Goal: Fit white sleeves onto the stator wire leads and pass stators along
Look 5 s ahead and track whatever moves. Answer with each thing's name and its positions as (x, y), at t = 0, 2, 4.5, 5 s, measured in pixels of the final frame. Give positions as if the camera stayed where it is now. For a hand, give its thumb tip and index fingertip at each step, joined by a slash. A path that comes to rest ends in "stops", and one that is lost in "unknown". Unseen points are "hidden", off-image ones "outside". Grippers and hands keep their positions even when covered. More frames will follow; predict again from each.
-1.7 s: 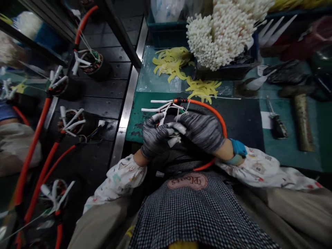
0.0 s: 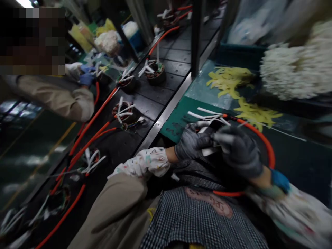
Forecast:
stator with orange cable and white sleeves: (214, 133) (217, 149) (212, 133) (163, 91)
small white glue bottle: hidden (231, 172) outside outside
right hand: (212, 143)/(206, 142) (222, 169)/(224, 163) (234, 136)/(230, 127) (195, 141)/(187, 140)

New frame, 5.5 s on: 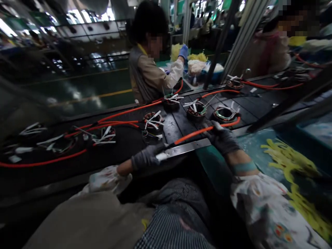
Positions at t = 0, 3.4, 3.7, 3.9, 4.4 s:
stator with orange cable and white sleeves: (224, 116) (252, 140) stops
stator with orange cable and white sleeves: (153, 124) (241, 198) stops
right hand: (209, 120)/(207, 124) (255, 212)/(246, 203) (254, 209)/(248, 211) (262, 224)/(251, 216) outside

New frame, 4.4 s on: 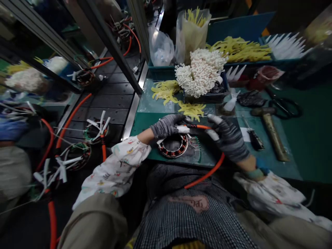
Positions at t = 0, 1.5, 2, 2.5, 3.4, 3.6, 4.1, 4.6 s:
stator with orange cable and white sleeves: (173, 143) hidden (174, 142) (173, 142) (177, 148) (180, 147) (178, 150) (179, 152)
curved yellow insulation strip: hidden (174, 87) (171, 120) (184, 148) hidden hidden hidden hidden
left hand: (191, 132)/(192, 125) (174, 92)/(175, 88) (165, 128)/(165, 119) (186, 166)/(182, 148) (179, 166)/(173, 135) (180, 164)/(176, 135) (179, 171)/(172, 134) (181, 164)/(174, 136)

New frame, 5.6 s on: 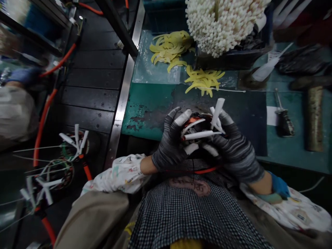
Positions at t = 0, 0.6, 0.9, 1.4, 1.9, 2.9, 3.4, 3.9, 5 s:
stator with orange cable and white sleeves: (198, 131) (203, 128) (205, 128) (174, 118) (173, 114) (175, 116) (174, 115) (175, 115) (171, 118)
left hand: (202, 149)/(192, 114) (201, 143)/(201, 108) (200, 143)/(199, 110) (176, 133)/(170, 96) (177, 134)/(181, 123) (185, 130)/(181, 124) (185, 131)/(180, 125) (184, 132)/(180, 126) (185, 132)/(182, 124)
right hand: (202, 139)/(210, 111) (208, 140)/(204, 133) (208, 139)/(199, 129) (180, 122)/(177, 113) unknown

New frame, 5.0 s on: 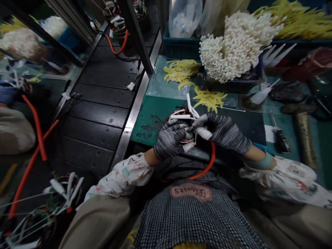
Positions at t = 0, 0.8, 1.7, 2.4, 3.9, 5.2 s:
left hand: (194, 142)/(192, 135) (194, 142)/(194, 134) (175, 139)/(180, 135) (187, 143)/(182, 137) (187, 144)/(184, 137) unknown
right hand: (195, 130)/(193, 128) (193, 148)/(186, 149) (181, 118)/(175, 107) (215, 76)/(217, 61) (190, 148)/(186, 140) (184, 149)/(180, 150)

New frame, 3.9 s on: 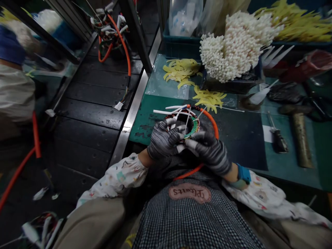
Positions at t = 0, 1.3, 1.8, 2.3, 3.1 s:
stator with orange cable and white sleeves: (185, 125) (184, 126) (181, 127) (182, 125) (187, 141)
small white glue bottle: (258, 97) (258, 97) (264, 90) (276, 104) (201, 157)
right hand: (190, 148)/(186, 140) (184, 149)/(180, 150) (261, 90)/(264, 87) (255, 110)/(253, 107) (196, 159)/(191, 152)

